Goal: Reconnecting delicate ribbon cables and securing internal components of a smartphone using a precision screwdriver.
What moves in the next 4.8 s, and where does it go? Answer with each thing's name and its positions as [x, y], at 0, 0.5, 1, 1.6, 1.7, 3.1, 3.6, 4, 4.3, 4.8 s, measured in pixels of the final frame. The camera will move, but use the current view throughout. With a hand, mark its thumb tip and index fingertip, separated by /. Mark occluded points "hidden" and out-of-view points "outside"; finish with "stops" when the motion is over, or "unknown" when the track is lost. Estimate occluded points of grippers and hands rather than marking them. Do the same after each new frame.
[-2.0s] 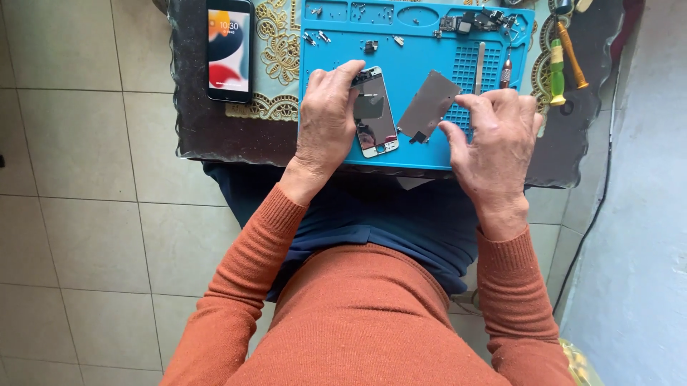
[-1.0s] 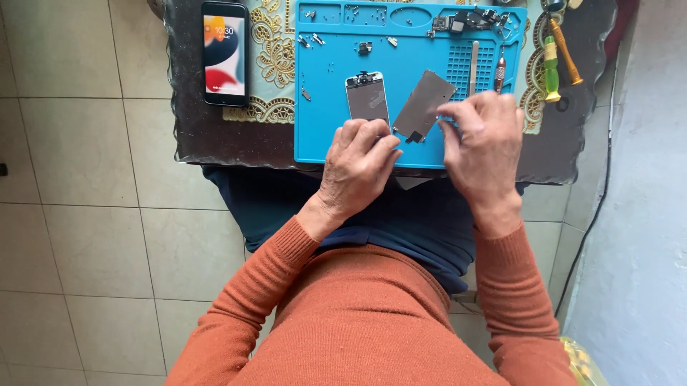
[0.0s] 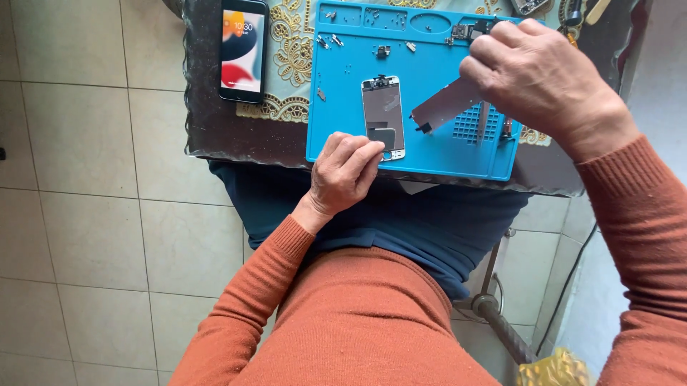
white phone display assembly: [383, 118] [383, 118] [383, 118] [383, 118] [383, 118] [393, 111] [395, 110] stops
thin metal shield plate: [445, 105] [417, 123] [392, 141] [398, 123] [397, 123] [390, 115] stops
left hand: [378, 150]/[382, 146] [387, 156]/[386, 141] [381, 135]/[380, 152] [369, 127]/[365, 117] [370, 128]/[367, 117] [377, 135]/[371, 117] [382, 142]/[381, 116] [389, 145]/[385, 119] stops
right hand: [487, 66]/[484, 59] [476, 126]/[475, 123] [419, 176]/[422, 174] [428, 154]/[429, 155] [428, 152]/[429, 154] [404, 147]/[415, 151] [405, 149]/[416, 144] [407, 147]/[414, 144] stops

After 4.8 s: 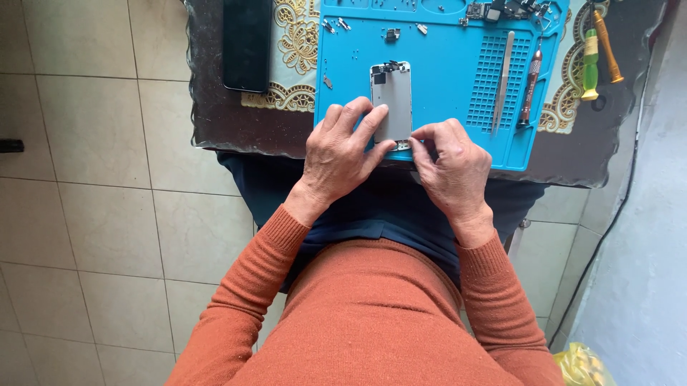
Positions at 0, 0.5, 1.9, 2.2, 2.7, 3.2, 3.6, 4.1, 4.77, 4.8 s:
white phone display assembly: [392, 105] [391, 106] [401, 102] [404, 101] [405, 101] [404, 101] [405, 100] [398, 106] [394, 110] [393, 109]
thin metal shield plate: [393, 105] [393, 106] [404, 102] [406, 100] [407, 101] [405, 100] [405, 99] [400, 105] [396, 113] [396, 112]
left hand: [391, 138]/[384, 107] [391, 137]/[383, 107] [402, 142]/[387, 106] [401, 142]/[388, 106] [404, 138]/[408, 129] [401, 129]/[401, 135] [399, 139]/[403, 113] [398, 132]/[397, 126] [393, 115]/[389, 88] [393, 115]/[389, 88]
right hand: [408, 139]/[414, 138] [405, 139]/[412, 135] [438, 128]/[438, 129] [440, 124]/[440, 125] [452, 121]/[442, 120] [450, 122]/[438, 122] [432, 124]/[439, 123] [418, 137]/[430, 137] [414, 144]/[421, 145] [414, 144]/[421, 145]

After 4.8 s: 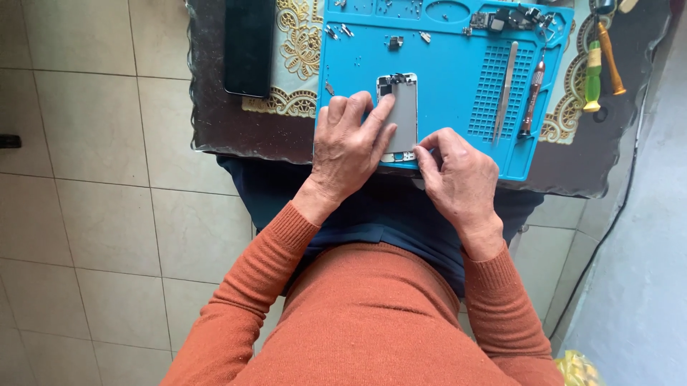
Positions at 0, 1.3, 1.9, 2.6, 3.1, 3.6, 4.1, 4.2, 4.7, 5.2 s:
white phone display assembly: [398, 117] [403, 118] [399, 129] stops
thin metal shield plate: [399, 118] [403, 119] [400, 129] stops
left hand: [396, 121]/[393, 95] [395, 83]/[394, 80] [376, 112]/[374, 113] [399, 137]/[391, 145] [400, 140]/[392, 140] [397, 141]/[389, 124] [385, 128]/[384, 125] [384, 126]/[384, 125] [386, 127]/[380, 127] [389, 129]/[381, 128]
right hand: [417, 150]/[423, 151] [429, 145]/[434, 150] [435, 132]/[439, 132] [434, 134]/[437, 128] [439, 129]/[439, 131] [426, 137]/[427, 132] [427, 131]/[427, 126] [426, 129]/[427, 127] [427, 126]/[423, 130] [433, 127]/[430, 115]

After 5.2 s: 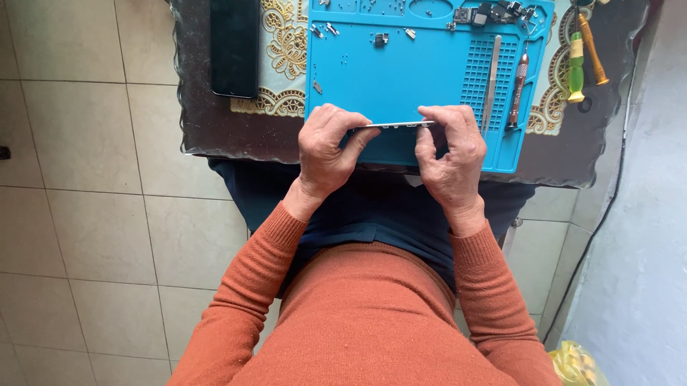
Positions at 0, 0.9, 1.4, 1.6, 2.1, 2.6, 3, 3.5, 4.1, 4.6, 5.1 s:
left hand: [379, 125]/[370, 124] [379, 128]/[386, 120] [378, 128]/[390, 122] [384, 130]/[389, 126] [389, 129]/[384, 128] [392, 131]/[382, 131] [389, 129]/[382, 130] [389, 127]/[384, 127] [389, 128]/[387, 126] [377, 128]/[381, 124] [377, 134]/[380, 130]
right hand: [422, 123]/[419, 111] [425, 124]/[430, 126] [424, 125]/[429, 129] [426, 126]/[430, 129] [426, 124]/[439, 119] [421, 124]/[431, 116] [421, 124]/[433, 115] [426, 126]/[428, 126] [425, 127]/[427, 129] [517, 109]/[524, 110] [520, 110]/[527, 115]

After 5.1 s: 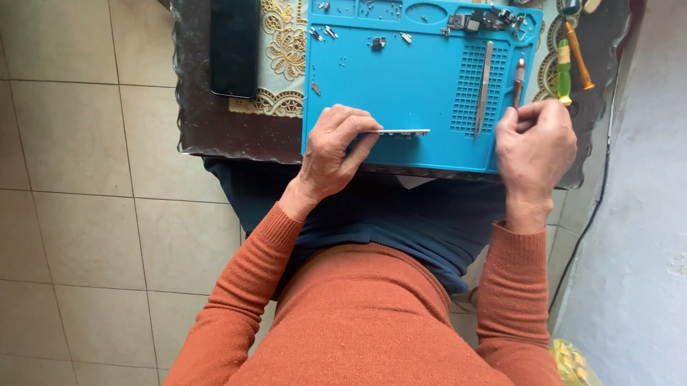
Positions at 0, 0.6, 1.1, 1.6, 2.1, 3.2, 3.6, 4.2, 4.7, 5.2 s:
copper-colored precision screwdriver: [516, 94] [492, 106] [490, 110] [424, 92] [379, 75] [424, 83] [444, 96] [437, 105] [426, 111] [426, 118]
left hand: [377, 135]/[380, 131] [377, 136]/[381, 130] [377, 113]/[382, 106] [379, 116]/[378, 99] [369, 123]/[368, 118] [349, 104]/[354, 98] [362, 93]/[374, 91] [364, 95]/[377, 96] [363, 95]/[371, 99] [359, 101]/[370, 109]
right hand: [515, 113]/[521, 118] [499, 110]/[514, 107] [493, 117]/[502, 109] [421, 95]/[428, 85] [381, 80]/[384, 69] [444, 76]/[442, 77] [479, 83]/[469, 90] [465, 94]/[458, 99] [452, 103]/[448, 107] [450, 118]/[445, 116]

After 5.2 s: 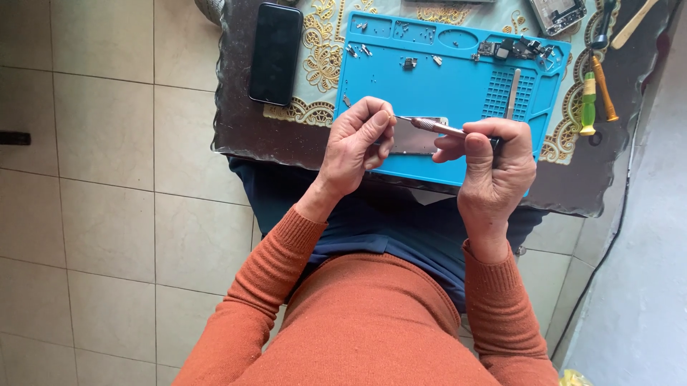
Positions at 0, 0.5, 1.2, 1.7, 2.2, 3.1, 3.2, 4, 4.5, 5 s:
copper-colored precision screwdriver: [450, 131] [447, 133] [451, 132] [480, 131] [501, 133] [482, 143] [481, 142] [483, 144] [479, 143] [450, 137]
left hand: [382, 111]/[392, 120] [384, 110]/[392, 123] [386, 111]/[395, 126] [397, 133]/[393, 110] [396, 148]/[390, 116] [399, 141]/[396, 138] stops
right hand: [473, 133]/[467, 130] [470, 136]/[465, 133] [478, 132]/[470, 131] [503, 131]/[506, 126] [522, 137]/[526, 132] [482, 145]/[497, 134] [484, 143]/[497, 134] [478, 144]/[496, 136] [474, 143]/[491, 135] [453, 124]/[486, 131]

